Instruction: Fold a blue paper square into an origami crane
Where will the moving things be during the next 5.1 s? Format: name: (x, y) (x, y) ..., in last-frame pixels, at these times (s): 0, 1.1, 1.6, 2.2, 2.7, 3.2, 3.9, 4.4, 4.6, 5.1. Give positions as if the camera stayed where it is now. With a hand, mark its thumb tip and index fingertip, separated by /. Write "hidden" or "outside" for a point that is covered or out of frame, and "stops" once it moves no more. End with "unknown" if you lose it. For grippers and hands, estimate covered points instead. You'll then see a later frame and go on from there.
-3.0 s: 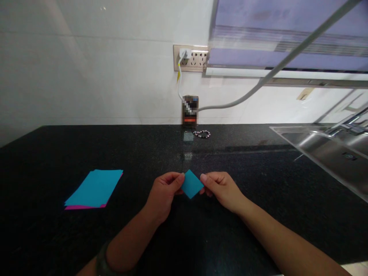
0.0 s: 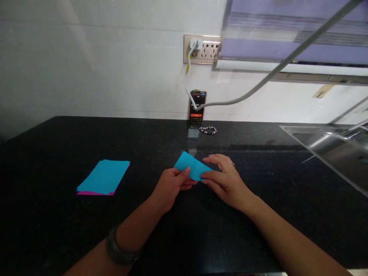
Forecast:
folded blue paper square: (194, 167) (194, 167) (194, 167) (195, 168) (199, 171) (201, 168) (199, 169) (203, 174) (203, 172) (204, 170)
left hand: (192, 168)/(195, 174) (201, 178)/(202, 180) (201, 178)/(202, 180) (201, 178)/(202, 181) (201, 180)/(201, 186) (198, 176)/(199, 176) (194, 171)/(195, 178) (201, 180)/(199, 185) stops
right hand: (208, 180)/(202, 177) (206, 174)/(205, 175) (206, 173)/(207, 173) (206, 173)/(208, 167) (206, 177)/(209, 181) (205, 174)/(206, 181) (204, 176)/(204, 182) (200, 184)/(202, 187) (201, 181)/(203, 187) (202, 178)/(206, 185)

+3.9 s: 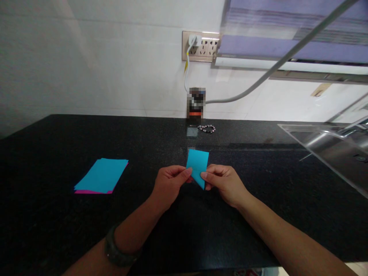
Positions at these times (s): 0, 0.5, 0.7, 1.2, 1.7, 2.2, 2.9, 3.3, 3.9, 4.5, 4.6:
folded blue paper square: (198, 166) (202, 172) (202, 170) (203, 167) (205, 165) (208, 162) (202, 171) (205, 177) (195, 173) (194, 165) (195, 165)
left hand: (193, 169)/(194, 176) (199, 178)/(198, 183) (198, 177)/(198, 182) (199, 178)/(198, 183) (200, 178)/(199, 185) (200, 179)/(196, 191) (194, 171)/(195, 175) (190, 164)/(196, 181) (191, 170)/(193, 169) (194, 172)/(195, 168) (195, 174)/(197, 169)
right hand: (202, 174)/(203, 180) (199, 181)/(200, 185) (200, 178)/(201, 184) (200, 175)/(204, 183) (202, 173)/(206, 182) (205, 169)/(213, 181) (201, 176)/(202, 179) (207, 178)/(199, 175) (204, 184)/(197, 179) (203, 177)/(199, 176) (204, 174)/(201, 174)

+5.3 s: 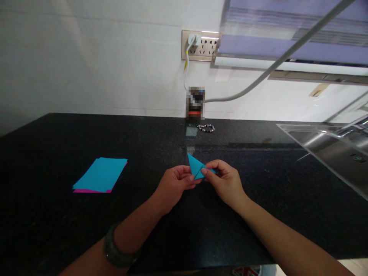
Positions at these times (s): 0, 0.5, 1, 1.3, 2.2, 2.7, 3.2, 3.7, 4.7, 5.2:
folded blue paper square: (197, 167) (198, 169) (197, 169) (197, 170) (196, 165) (193, 163) (197, 164) (196, 167) (200, 172) (204, 175)
left hand: (199, 176)/(200, 172) (199, 176)/(201, 172) (202, 179)/(201, 185) (201, 180)/(200, 188) (199, 175)/(198, 186) (196, 172)/(196, 182) (200, 178)/(201, 180) (200, 177)/(198, 183) (200, 183)/(196, 193) (203, 187)/(200, 194)
right hand: (204, 171)/(205, 170) (205, 170)/(210, 160) (204, 172)/(208, 162) (203, 172)/(209, 161) (198, 176)/(198, 179) (222, 154)/(218, 161) (205, 168)/(209, 175) (203, 172)/(207, 179) (202, 177)/(206, 180) (199, 187)/(205, 185)

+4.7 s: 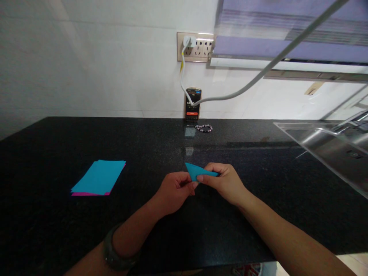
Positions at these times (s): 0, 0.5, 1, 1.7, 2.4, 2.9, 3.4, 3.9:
folded blue paper square: (198, 172) (202, 175) (208, 182) (202, 173) (197, 177) stops
left hand: (198, 183)/(194, 193) (201, 187)/(198, 194) (199, 184)/(198, 191) (194, 174)/(193, 181) (191, 170)/(192, 179) stops
right hand: (200, 177)/(204, 180) (197, 187)/(203, 185) (197, 181)/(199, 180) (216, 155)/(210, 165) (201, 178)/(199, 174) (201, 176)/(199, 174) stops

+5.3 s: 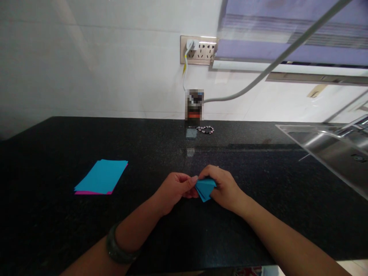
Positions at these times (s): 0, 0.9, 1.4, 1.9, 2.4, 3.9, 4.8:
folded blue paper square: (205, 189) (201, 171) (201, 173) (203, 177) (200, 175) (199, 169) (196, 170)
left hand: (198, 176)/(198, 190) (200, 179)/(198, 184) (202, 187)/(200, 192) (204, 190)/(200, 194) (202, 185)/(194, 194) (187, 165)/(191, 170) (196, 176)/(192, 185)
right hand: (208, 185)/(200, 183) (203, 173)/(202, 162) (196, 183)/(196, 180) (206, 169)/(207, 171) (203, 172)/(203, 172) (198, 184)/(204, 188) (202, 174)/(203, 179)

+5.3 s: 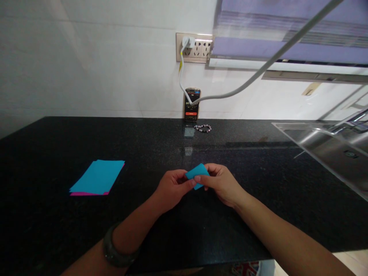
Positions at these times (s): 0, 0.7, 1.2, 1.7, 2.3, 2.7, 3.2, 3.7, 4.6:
folded blue paper square: (198, 174) (196, 173) (192, 176) (191, 173) (191, 175) (191, 177) stops
left hand: (198, 182)/(196, 185) (198, 181)/(196, 185) (189, 169)/(190, 172) (188, 168)/(190, 167) (187, 168)/(192, 166) (187, 168)/(192, 168) (187, 168)/(192, 169) (187, 169)/(192, 170) (194, 175)/(196, 171)
right hand: (195, 179)/(196, 178) (206, 162)/(204, 165) (196, 177)/(199, 176) (199, 173)/(201, 172) (200, 176)/(193, 170) (201, 181)/(192, 176) (201, 182)/(191, 178) (200, 183)/(191, 179) (196, 176)/(200, 179)

